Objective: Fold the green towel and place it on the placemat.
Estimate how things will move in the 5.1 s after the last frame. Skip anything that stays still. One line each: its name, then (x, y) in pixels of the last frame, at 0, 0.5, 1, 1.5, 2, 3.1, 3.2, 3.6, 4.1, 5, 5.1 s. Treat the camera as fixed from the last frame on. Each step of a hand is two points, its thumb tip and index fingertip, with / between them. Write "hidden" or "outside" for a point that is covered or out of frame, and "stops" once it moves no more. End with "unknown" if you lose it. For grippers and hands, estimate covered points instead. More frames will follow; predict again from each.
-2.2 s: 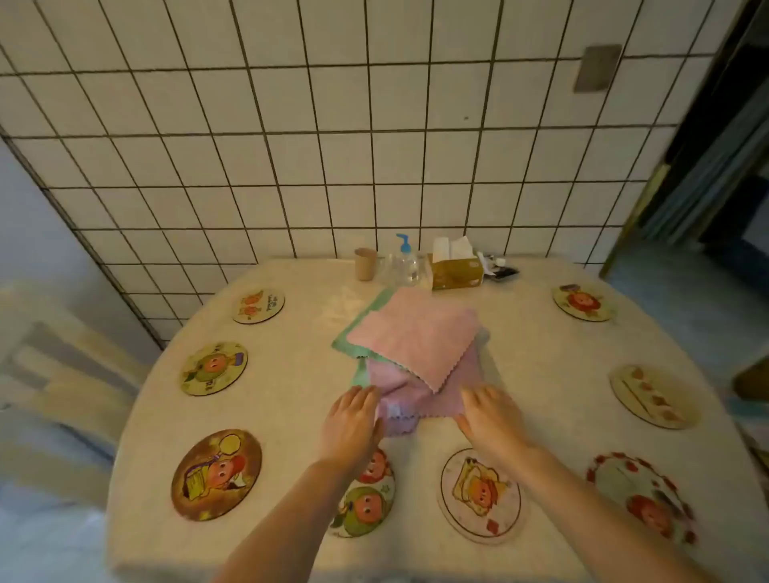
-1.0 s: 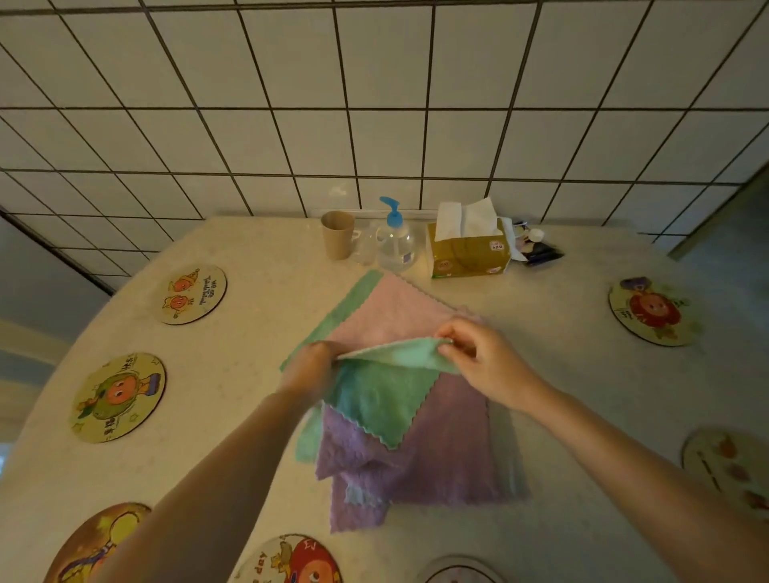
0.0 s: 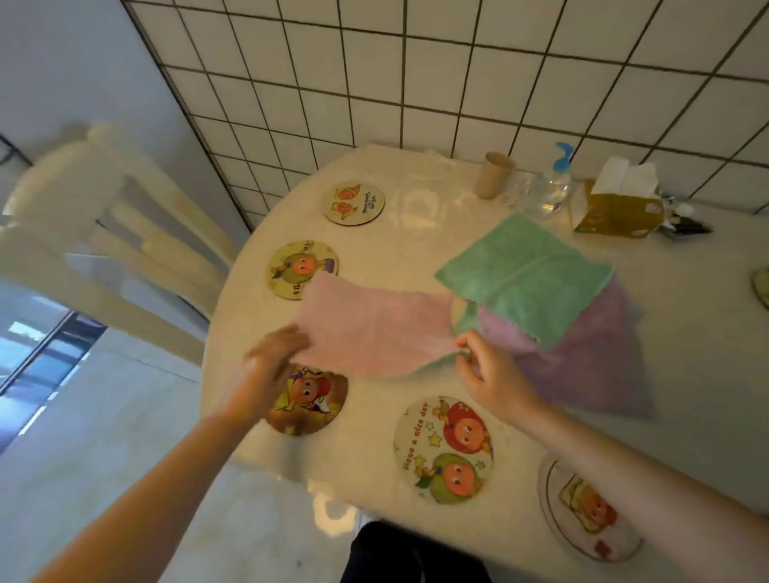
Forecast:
green and pink two-sided towel: (375, 329) (373, 398) (376, 381) (376, 378) (380, 375) (377, 370) (376, 369) (365, 399) (363, 428) (351, 397) (351, 397)
left hand: (300, 357)/(305, 343) (282, 447)/(297, 441) (308, 343)/(306, 350) (312, 335)/(310, 341) (303, 337)/(300, 327) (316, 416)/(316, 401) (340, 417)/(339, 389) (374, 462)/(391, 438) (346, 466)/(364, 437) (315, 405)/(312, 418) (317, 405)/(308, 406)
right hand: (454, 358)/(454, 357) (445, 453)/(441, 456) (452, 354)/(451, 354) (449, 342)/(452, 347) (446, 335)/(453, 342) (450, 415)/(431, 402) (443, 403)/(426, 398) (397, 457)/(385, 445) (429, 461)/(389, 439) (377, 382)/(385, 393) (377, 382)/(386, 392)

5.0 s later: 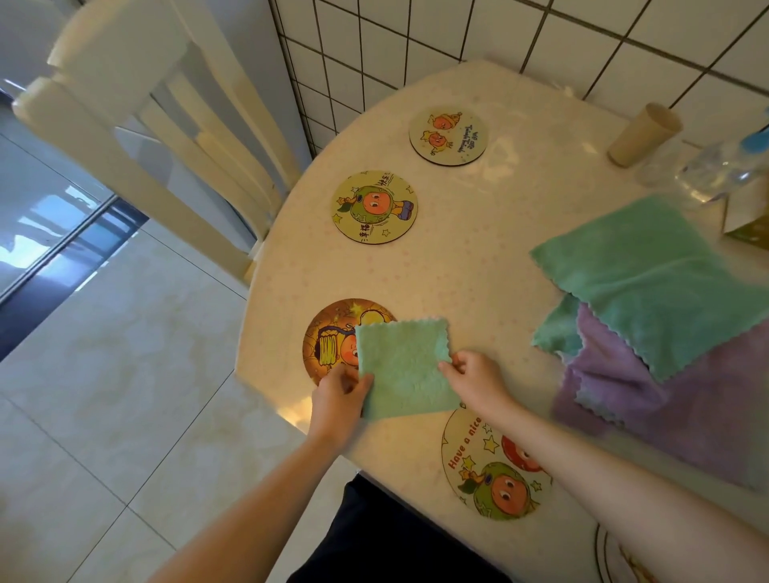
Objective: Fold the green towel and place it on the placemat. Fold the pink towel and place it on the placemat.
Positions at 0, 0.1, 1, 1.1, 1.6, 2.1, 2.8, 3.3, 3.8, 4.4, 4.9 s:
green and pink two-sided towel: (405, 368) (405, 368) (410, 363) (413, 362) (428, 200) (450, 141) (455, 130) stops
green and pink two-sided towel: (651, 279) (651, 279) (651, 279) (651, 279) (651, 279) (651, 279) (651, 279) (651, 279) (646, 275) (622, 255) (475, 178)
left hand: (369, 372)/(362, 385) (371, 373)/(361, 371) (388, 365)/(373, 365) (388, 356)/(383, 362) (402, 167)/(402, 170) (444, 97)/(447, 93) (433, 105)/(434, 96) (547, 276)/(557, 266) (598, 327)/(618, 301) (538, 233)/(543, 241) (364, 131)/(383, 117)
right hand: (441, 362)/(450, 379) (441, 362)/(450, 378) (441, 351)/(446, 360) (447, 342)/(447, 351) (462, 201)/(461, 200) (452, 151)/(457, 152) (480, 178)/(481, 180) (616, 317)/(623, 310) (657, 339)/(659, 346) (738, 208)/(739, 208) (626, 165)/(619, 166)

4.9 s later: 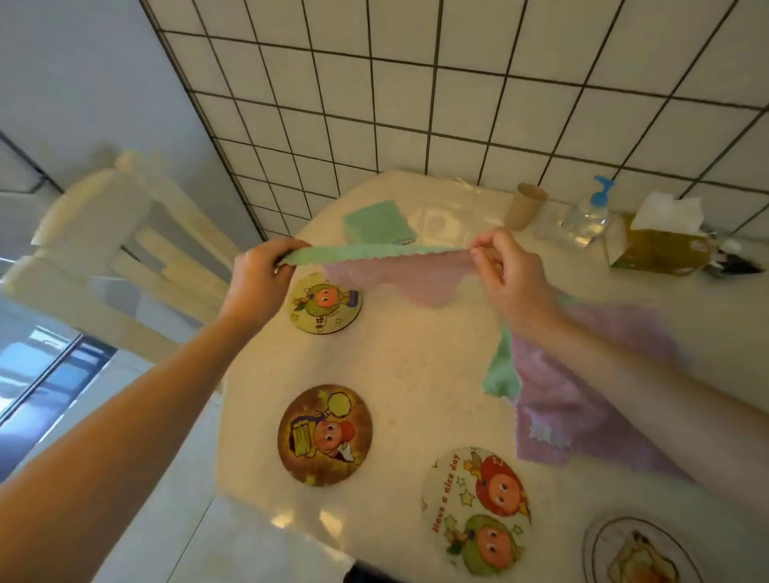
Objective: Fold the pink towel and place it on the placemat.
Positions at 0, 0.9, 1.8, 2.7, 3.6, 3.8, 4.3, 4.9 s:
green and pink two-sided towel: (394, 267) (374, 394) (379, 385) (378, 378) (390, 418) (393, 444) (393, 472) (371, 433)
left hand: (293, 256)/(306, 244) (292, 419)/(275, 431) (308, 350)/(304, 361) (302, 452)/(305, 407) (421, 482)/(423, 441) (413, 522)/(417, 482) (401, 548)/(408, 505) (340, 441)/(346, 466)
right hand: (477, 249)/(475, 250) (447, 409)/(453, 411) (441, 348)/(445, 349) (470, 434)/(426, 407) (438, 488)/(424, 493) (442, 532)/(426, 525) (465, 487)/(427, 483) (386, 439)/(384, 421)

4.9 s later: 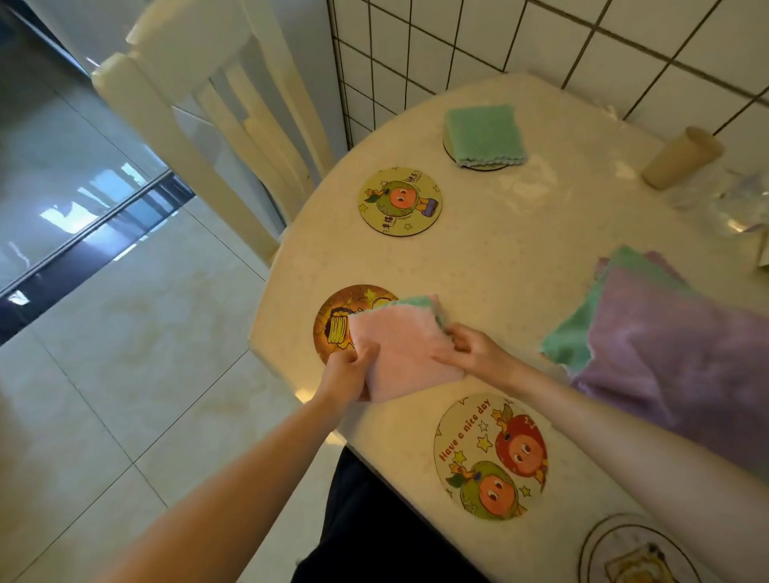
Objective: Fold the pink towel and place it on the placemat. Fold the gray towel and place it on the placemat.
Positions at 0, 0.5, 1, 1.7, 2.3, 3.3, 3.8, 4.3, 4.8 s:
green and pink two-sided towel: (405, 349) (408, 349) (405, 347) (399, 281) (405, 195) (399, 207) (412, 190) (399, 199) (399, 199)
gray and purple two-sided towel: (685, 367) (685, 367) (685, 367) (685, 367) (685, 367) (685, 367) (685, 367) (685, 367) (660, 371)
left hand: (376, 344)/(374, 369) (371, 336)/(379, 351) (367, 339)/(359, 355) (387, 255)/(392, 262) (386, 174)/(389, 165) (385, 174)/(376, 171) (412, 212)/(416, 191) (582, 393)/(596, 371) (582, 374)/(599, 354)
right hand: (426, 357)/(426, 340) (443, 329)/(452, 347) (440, 327)/(452, 324) (427, 253)/(419, 262) (434, 199)/(446, 196) (440, 211)/(444, 210) (507, 259)/(504, 252) (689, 423)/(695, 412) (649, 483)/(659, 463)

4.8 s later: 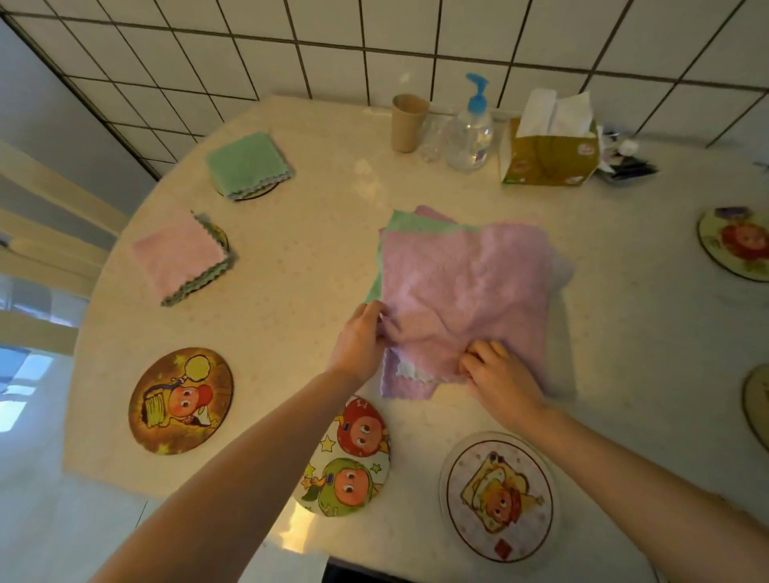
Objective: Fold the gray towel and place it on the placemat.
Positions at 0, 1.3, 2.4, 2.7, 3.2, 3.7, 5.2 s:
gray and purple two-sided towel: (465, 301) (322, 243) (276, 384) (288, 381) (290, 374) (294, 372) (274, 375)
left hand: (382, 339)/(389, 315) (196, 245)/(226, 231) (156, 388)/(159, 387) (187, 357)/(182, 376) (187, 348)/(183, 365) (193, 347)/(184, 339) (302, 444)/(293, 398)
right hand: (476, 402)/(472, 381) (386, 236)/(365, 218) (338, 377)/(336, 380) (346, 355)/(348, 351) (357, 343)/(361, 342) (352, 335)/(363, 341) (322, 419)/(318, 427)

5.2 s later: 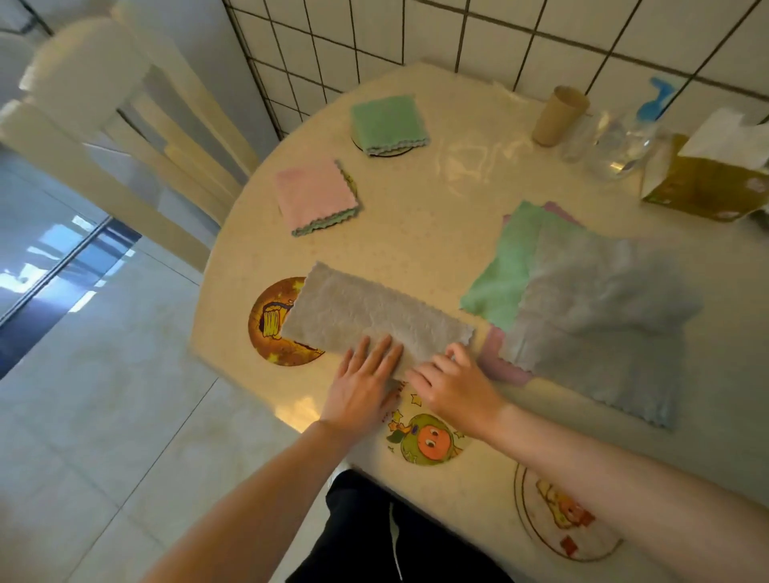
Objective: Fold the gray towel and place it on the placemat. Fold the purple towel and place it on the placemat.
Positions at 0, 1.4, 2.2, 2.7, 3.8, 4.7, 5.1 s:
gray and purple two-sided towel: (375, 325) (358, 335) (356, 337) (360, 335) (292, 314) (303, 321) (303, 321)
left hand: (398, 391)/(395, 348) (322, 337)/(333, 329) (343, 362)/(314, 322) (342, 359)/(315, 357) (265, 310)/(262, 312) (441, 351)/(445, 322) (563, 404)/(590, 370)
right hand: (430, 374)/(420, 380) (379, 309)/(381, 317) (378, 311)/(398, 306) (374, 309)/(393, 311) (329, 294)/(330, 298) (541, 325)/(535, 321) (626, 426)/(639, 407)

